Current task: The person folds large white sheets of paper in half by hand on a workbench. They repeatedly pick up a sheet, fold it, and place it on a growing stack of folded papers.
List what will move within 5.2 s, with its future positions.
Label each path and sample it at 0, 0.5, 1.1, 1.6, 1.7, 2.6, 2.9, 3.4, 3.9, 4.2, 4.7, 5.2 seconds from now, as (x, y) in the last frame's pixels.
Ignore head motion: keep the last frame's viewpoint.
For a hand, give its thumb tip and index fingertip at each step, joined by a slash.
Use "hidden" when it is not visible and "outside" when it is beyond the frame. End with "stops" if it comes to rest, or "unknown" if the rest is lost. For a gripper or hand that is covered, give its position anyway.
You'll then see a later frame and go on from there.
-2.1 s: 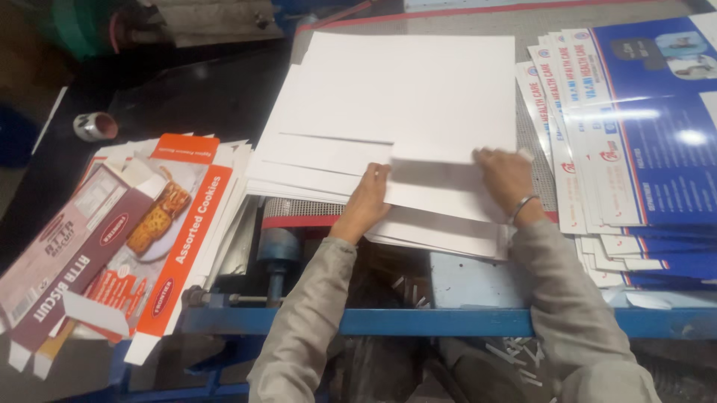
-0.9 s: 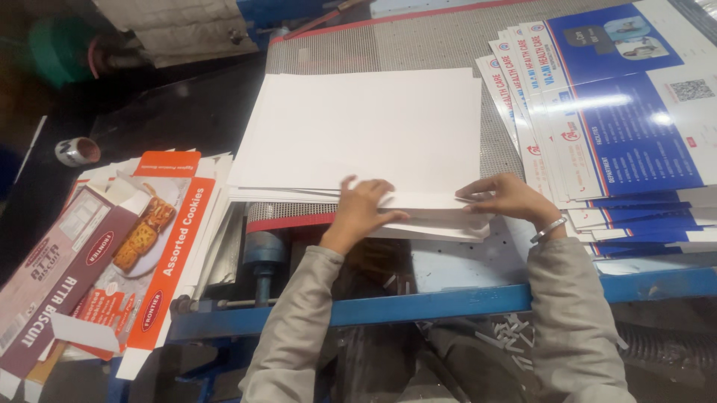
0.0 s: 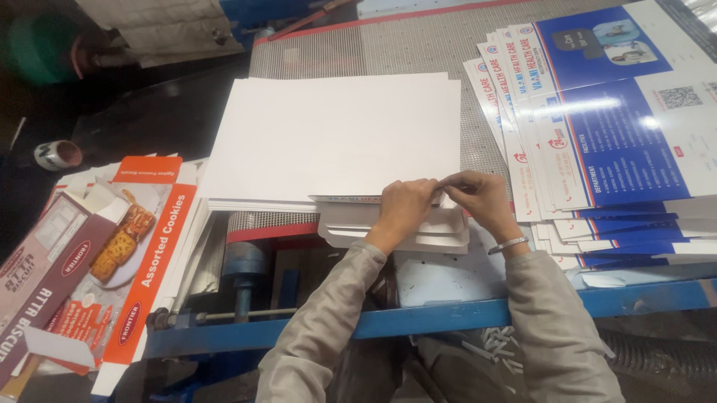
right hand: (447, 188)/(443, 182) (448, 183)/(446, 180) (442, 180)/(442, 176) (440, 180)/(440, 176) (442, 183)/(441, 177) (443, 182)/(442, 176) (442, 182)/(442, 177) (442, 184)/(441, 179) (441, 182)/(439, 178) (455, 187)/(460, 187) (551, 258)/(549, 244) (444, 205)/(447, 198)

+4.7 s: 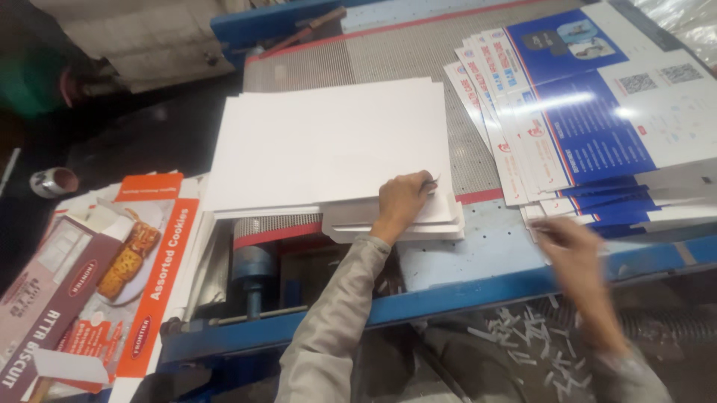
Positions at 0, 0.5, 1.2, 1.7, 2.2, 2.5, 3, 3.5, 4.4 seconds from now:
white and blue printed folder sheet: (334, 149) (332, 150) (333, 155) (336, 148) (334, 150) (338, 147) (343, 142) (341, 145) (387, 75)
left hand: (436, 184)/(430, 182) (438, 186)/(432, 182) (369, 187)/(357, 166) (369, 185)/(363, 165) (398, 185)/(403, 155) (400, 182)/(400, 154) (428, 215)/(422, 190) (429, 196)/(420, 195) (428, 201)/(398, 158)
right hand: (537, 233)/(533, 220) (435, 196)/(438, 190) (437, 191)/(439, 188) (381, 172)/(388, 138) (387, 178)/(399, 147) (392, 178)/(403, 150) (432, 206)/(427, 196) (429, 198)/(431, 192) (513, 133)/(509, 140)

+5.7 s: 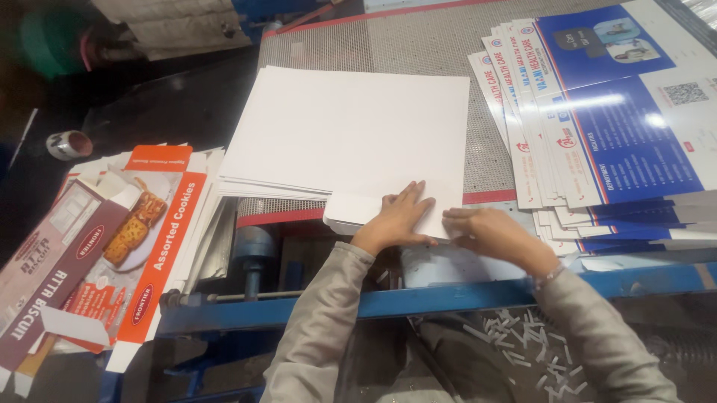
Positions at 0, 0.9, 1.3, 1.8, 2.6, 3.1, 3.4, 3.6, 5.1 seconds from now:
left hand: (434, 247)/(430, 199) (443, 213)/(436, 208) (432, 190)/(432, 187) (432, 192)/(434, 191) (430, 192)/(438, 186) (426, 194)/(433, 188) (427, 191)/(431, 183) (430, 192)/(433, 185) (438, 185)/(434, 182)
right hand: (457, 243)/(447, 227) (446, 200)/(449, 200) (443, 190)/(442, 184) (440, 190)/(440, 185) (440, 187)/(440, 182) (441, 186)/(438, 182) (437, 185)/(435, 178) (438, 186)/(437, 180) (442, 193)/(445, 188)

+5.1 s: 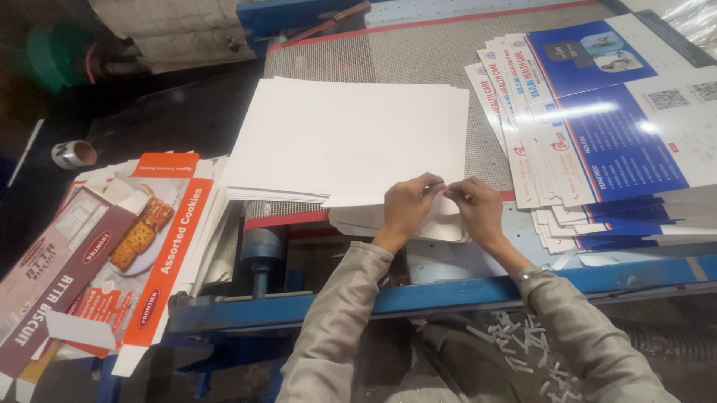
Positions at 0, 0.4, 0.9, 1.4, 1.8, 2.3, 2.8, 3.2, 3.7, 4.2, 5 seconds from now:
white and blue printed folder sheet: (352, 142) (358, 136) (355, 143) (356, 137) (353, 135) (370, 130) (362, 139) (376, 136) (377, 139) (377, 140) (642, 114)
left hand: (444, 185)/(439, 183) (389, 178)/(362, 157) (383, 181)/(379, 162) (379, 187)/(382, 164) (423, 182)/(424, 148) (430, 184)/(433, 152) (390, 166)/(376, 147) (406, 199)/(398, 173) (452, 201)/(442, 194) (450, 200)/(434, 207) (420, 194)/(402, 170)
right hand: (447, 194)/(449, 189) (462, 188)/(464, 189) (458, 190)/(462, 190) (385, 171)/(393, 138) (404, 164)/(416, 134) (418, 174)/(423, 140) (441, 207)/(441, 184) (443, 206)/(442, 197) (443, 201)/(443, 194) (442, 206)/(448, 202) outside

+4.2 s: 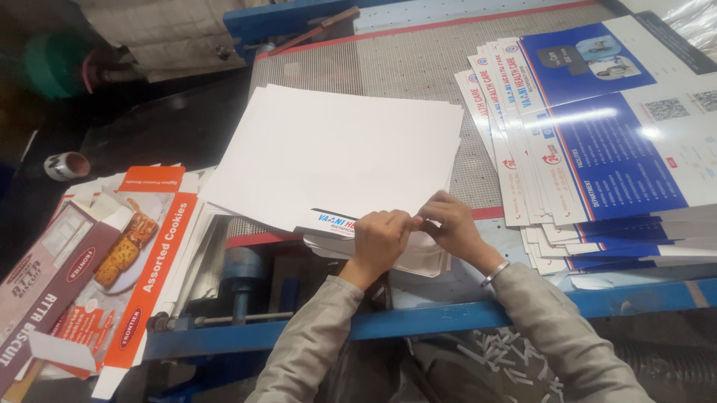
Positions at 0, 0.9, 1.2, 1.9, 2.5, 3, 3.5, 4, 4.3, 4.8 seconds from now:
white and blue printed folder sheet: (342, 160) (613, 128) (597, 119) stops
white and blue printed folder sheet: hidden (327, 175) (332, 169) (332, 164) (329, 164) (330, 156) stops
left hand: (421, 218)/(406, 225) (392, 212)/(374, 188) (418, 273)/(412, 215) (414, 285)/(415, 222) (420, 235)/(412, 224) (405, 220)/(402, 218) (404, 221)/(403, 219) (398, 226)/(400, 224) (400, 219)/(399, 217) (403, 213)/(398, 215)
right hand: (416, 223)/(421, 219) outside unknown

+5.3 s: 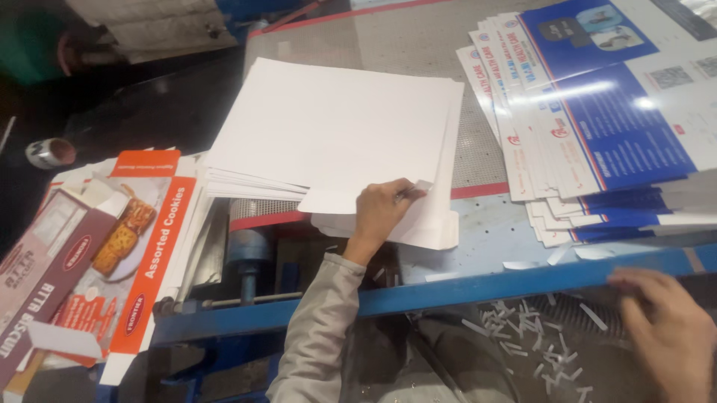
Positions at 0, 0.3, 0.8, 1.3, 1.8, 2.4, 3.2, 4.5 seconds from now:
left hand: (424, 193)/(413, 193) (420, 189)/(408, 189) (412, 200)/(397, 191) (366, 174)/(339, 155) (380, 179)/(373, 155) (375, 183)/(372, 161) (423, 179)/(419, 147) (419, 192)/(414, 173)
right hand: (608, 287)/(602, 270) (451, 202)/(451, 192) (437, 187)/(439, 185) (450, 182)/(454, 182) (450, 178)/(455, 180) (375, 168)/(378, 131) (396, 162)/(405, 118) (421, 200)/(425, 183)

